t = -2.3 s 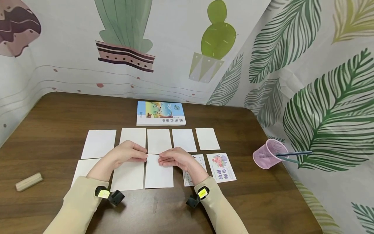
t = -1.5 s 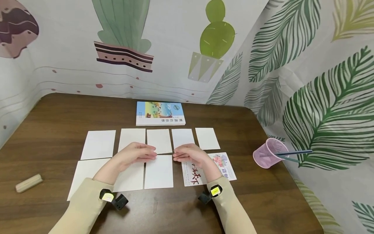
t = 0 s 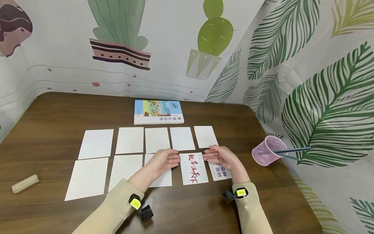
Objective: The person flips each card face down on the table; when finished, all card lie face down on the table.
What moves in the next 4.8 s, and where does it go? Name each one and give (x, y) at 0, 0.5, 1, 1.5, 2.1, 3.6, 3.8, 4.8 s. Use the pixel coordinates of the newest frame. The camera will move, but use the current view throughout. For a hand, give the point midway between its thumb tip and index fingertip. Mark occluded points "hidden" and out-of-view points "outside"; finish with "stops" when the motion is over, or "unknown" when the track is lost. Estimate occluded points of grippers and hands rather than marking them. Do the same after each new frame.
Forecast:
white card with red calligraphy on its face: (194, 168) (194, 167) (194, 168) (194, 168) (195, 167) (189, 153) (188, 151) (190, 161)
left hand: (176, 153) (176, 153) (176, 153) (176, 154) (177, 150) (193, 138) (195, 138) (182, 150)
right hand: (206, 150) (206, 150) (200, 153) (197, 156) (197, 154) (198, 134) (198, 134) (194, 146)

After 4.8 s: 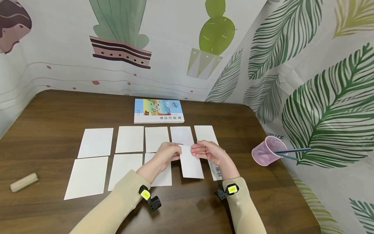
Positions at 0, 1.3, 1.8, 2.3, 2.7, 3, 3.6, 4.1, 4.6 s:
white card with red calligraphy on its face: (191, 161) (189, 167) stops
left hand: (182, 150) (173, 151) (183, 147) (202, 151) (207, 154) (208, 155) stops
right hand: (195, 145) (191, 150) (196, 147) (222, 144) (233, 146) (232, 148) (231, 147) (228, 147) (223, 150)

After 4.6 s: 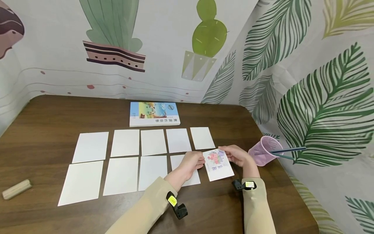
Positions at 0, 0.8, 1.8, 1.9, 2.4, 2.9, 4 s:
white card with flowers and purple lettering on its face: (218, 164) (220, 164) (215, 157) (214, 158) (212, 152) (212, 149) (216, 153)
left hand: (204, 158) (207, 153) (218, 146) (218, 146) (219, 140) (218, 138) (207, 143)
right hand: (219, 151) (220, 152) (218, 144) (217, 142) (223, 134) (222, 132) (221, 138)

